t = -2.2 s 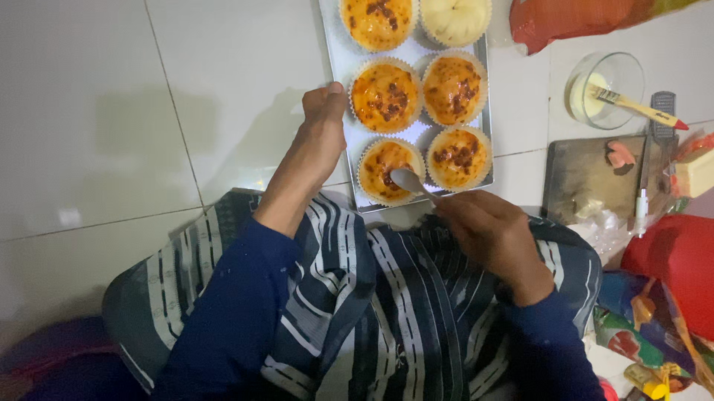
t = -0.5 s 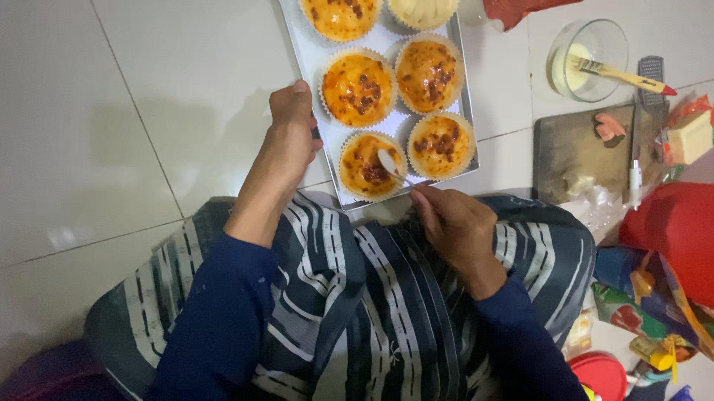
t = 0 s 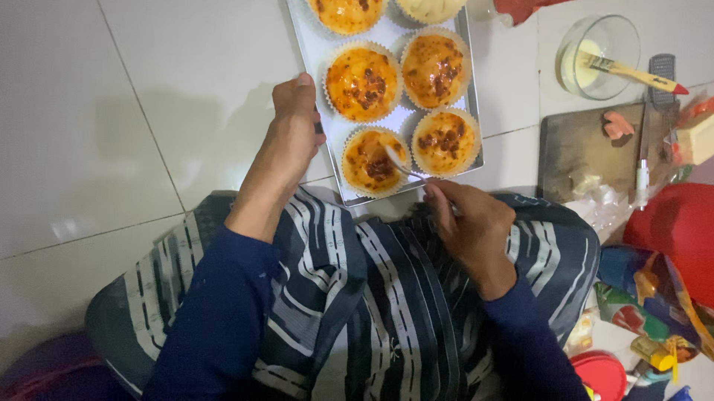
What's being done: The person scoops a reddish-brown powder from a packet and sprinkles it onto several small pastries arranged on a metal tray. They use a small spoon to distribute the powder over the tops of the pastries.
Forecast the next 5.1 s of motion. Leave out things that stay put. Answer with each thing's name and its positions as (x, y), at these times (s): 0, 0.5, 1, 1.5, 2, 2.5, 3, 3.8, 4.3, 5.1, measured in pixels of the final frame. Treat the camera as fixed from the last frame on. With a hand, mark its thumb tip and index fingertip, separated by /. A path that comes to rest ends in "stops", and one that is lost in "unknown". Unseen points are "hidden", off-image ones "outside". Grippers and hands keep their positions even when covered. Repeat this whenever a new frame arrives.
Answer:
small metal spoon: (407, 170) (399, 194) (408, 186) (391, 191) (399, 180) (389, 204) (405, 187) (426, 174) (435, 174) (385, 161)
right hand: (428, 188)/(428, 185) (414, 223)/(417, 212) (427, 212)/(425, 203) (421, 214)/(408, 206) (431, 208)/(418, 199) (407, 228)/(408, 214) (437, 198)/(430, 191) (456, 176)/(453, 176) (452, 195)/(455, 183) (397, 174)/(398, 172)

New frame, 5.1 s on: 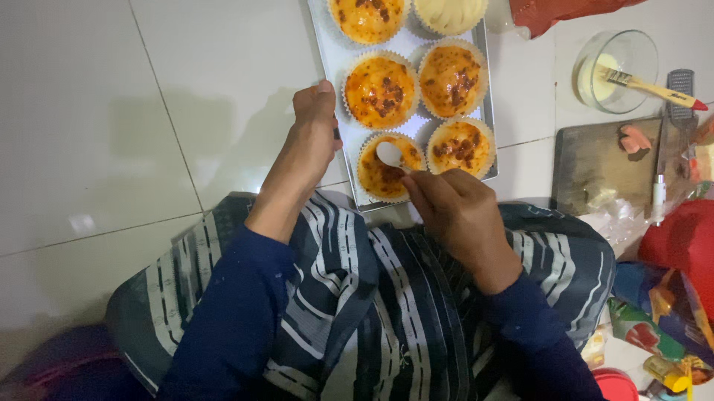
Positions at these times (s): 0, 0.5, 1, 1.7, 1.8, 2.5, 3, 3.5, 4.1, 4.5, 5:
small metal spoon: (402, 168) (388, 185) (393, 186) (414, 165) (426, 172) (457, 185) (485, 159) (482, 153) (422, 126) (507, 101) (470, 114)
right hand: (412, 182)/(414, 179) (397, 207)/(393, 205) (400, 211)/(398, 205) (425, 186)/(426, 183) (433, 190)/(436, 188) (479, 207)/(481, 204) (495, 177)/(494, 172) (503, 168)/(499, 165) (445, 133)/(442, 132) (545, 101)/(537, 111) (489, 127)/(491, 126)

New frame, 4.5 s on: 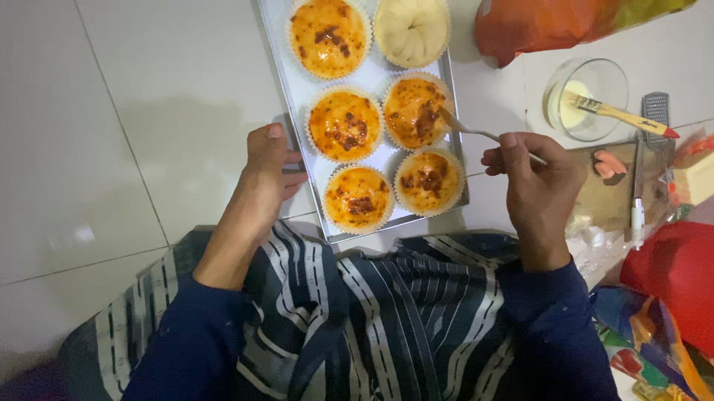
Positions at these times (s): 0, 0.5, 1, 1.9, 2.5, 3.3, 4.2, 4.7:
small metal spoon: (471, 131) (434, 144) (485, 151) (470, 194) (457, 191) (465, 138) (396, 222) (396, 194)
right hand: (508, 133)/(501, 142) (453, 158)/(456, 157) (524, 154)/(516, 162) (481, 217)/(480, 213) (477, 204)/(476, 202) (490, 153)/(486, 149) (415, 241)/(410, 245) (430, 217)/(414, 217)

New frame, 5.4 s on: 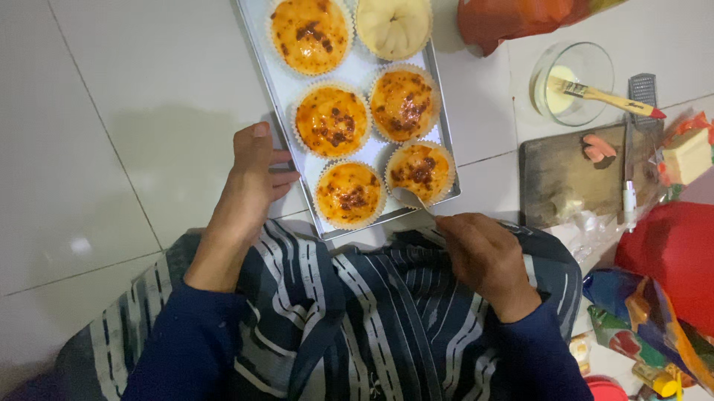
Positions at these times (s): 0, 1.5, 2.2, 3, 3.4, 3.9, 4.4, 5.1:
small metal spoon: (422, 206) (416, 187) (427, 181) (469, 185) (461, 199) (435, 199) (426, 211) (445, 199)
right hand: (444, 226)/(432, 223) (431, 201)/(428, 197) (443, 193)/(442, 191) (495, 206)/(491, 207) (471, 215)/(472, 213) (438, 227)/(439, 220) (450, 234)/(444, 232) (475, 221)/(469, 218)

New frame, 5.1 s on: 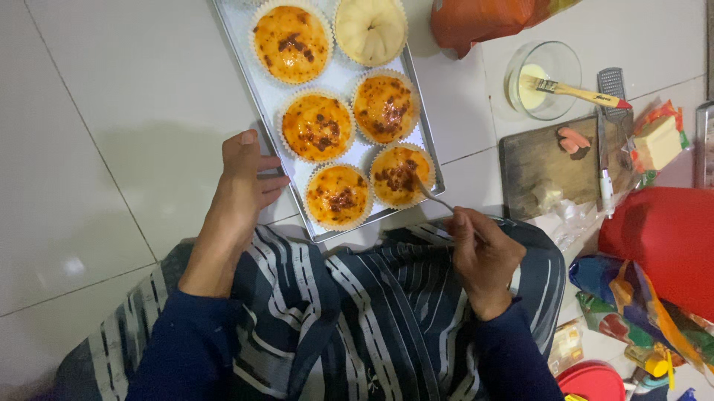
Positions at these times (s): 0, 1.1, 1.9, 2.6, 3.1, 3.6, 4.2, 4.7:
small metal spoon: (430, 195) (438, 193) (425, 177) (376, 198) (344, 85) (341, 87) (440, 109) (391, 139)
left hand: (241, 136)/(250, 134) (240, 136)/(249, 133) (241, 136)/(250, 133) (244, 134)/(251, 133) (237, 123)/(260, 131) (267, 140)/(266, 133) stops
right hand: (459, 214)/(453, 211) (473, 202)/(464, 199) (445, 193)/(445, 185) (400, 209)/(400, 201) (380, 90)/(377, 95) (372, 93)/(366, 87) (468, 120)/(466, 117) (415, 146)/(408, 142)

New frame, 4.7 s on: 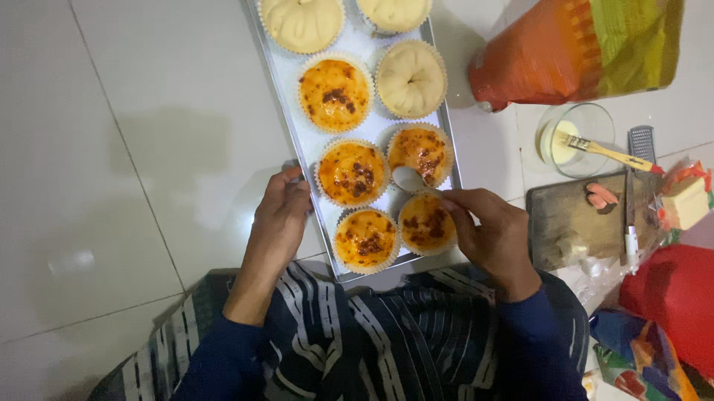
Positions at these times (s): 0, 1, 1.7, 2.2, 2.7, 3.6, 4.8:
small metal spoon: (426, 189) (467, 175) (456, 159) (433, 154) (456, 175) (359, 115) (381, 90)
left hand: (301, 184)/(298, 172) (303, 182)/(298, 171) (301, 182)/(298, 173) (300, 182)/(297, 173) (299, 182)/(296, 172) (310, 192)/(300, 170) (313, 195)/(301, 171)
right hand: (449, 198)/(443, 194) (488, 196)/(493, 193) (468, 176)/(464, 175) (446, 171)/(447, 168) (498, 175)/(490, 180) (388, 122)/(375, 124) (406, 111)/(408, 106)

